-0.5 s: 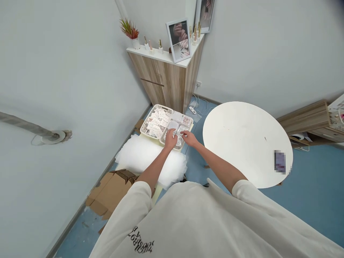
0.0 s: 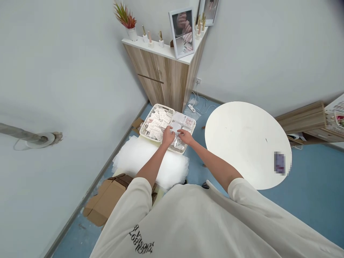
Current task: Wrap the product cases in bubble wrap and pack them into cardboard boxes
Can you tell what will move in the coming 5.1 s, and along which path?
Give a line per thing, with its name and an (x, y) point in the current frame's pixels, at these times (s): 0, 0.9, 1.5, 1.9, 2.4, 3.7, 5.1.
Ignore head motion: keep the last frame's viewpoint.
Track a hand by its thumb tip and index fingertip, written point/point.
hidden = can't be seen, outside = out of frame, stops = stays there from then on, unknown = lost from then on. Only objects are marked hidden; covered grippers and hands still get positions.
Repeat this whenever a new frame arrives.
small clear plastic case: (176, 128) (217, 137) (255, 158) (255, 160) (253, 158) (254, 155) (255, 154)
left hand: (173, 133)/(173, 128) (211, 140)/(214, 136) (247, 165)/(246, 159) (246, 165)/(245, 161) (245, 164)/(243, 159) (246, 154)/(244, 153) (247, 162)/(244, 157)
right hand: (180, 135)/(177, 131) (219, 142)/(216, 137) (252, 165)/(248, 159) (253, 165)/(249, 160) (251, 163)/(248, 157) (255, 157)/(249, 157) (253, 164)/(250, 159)

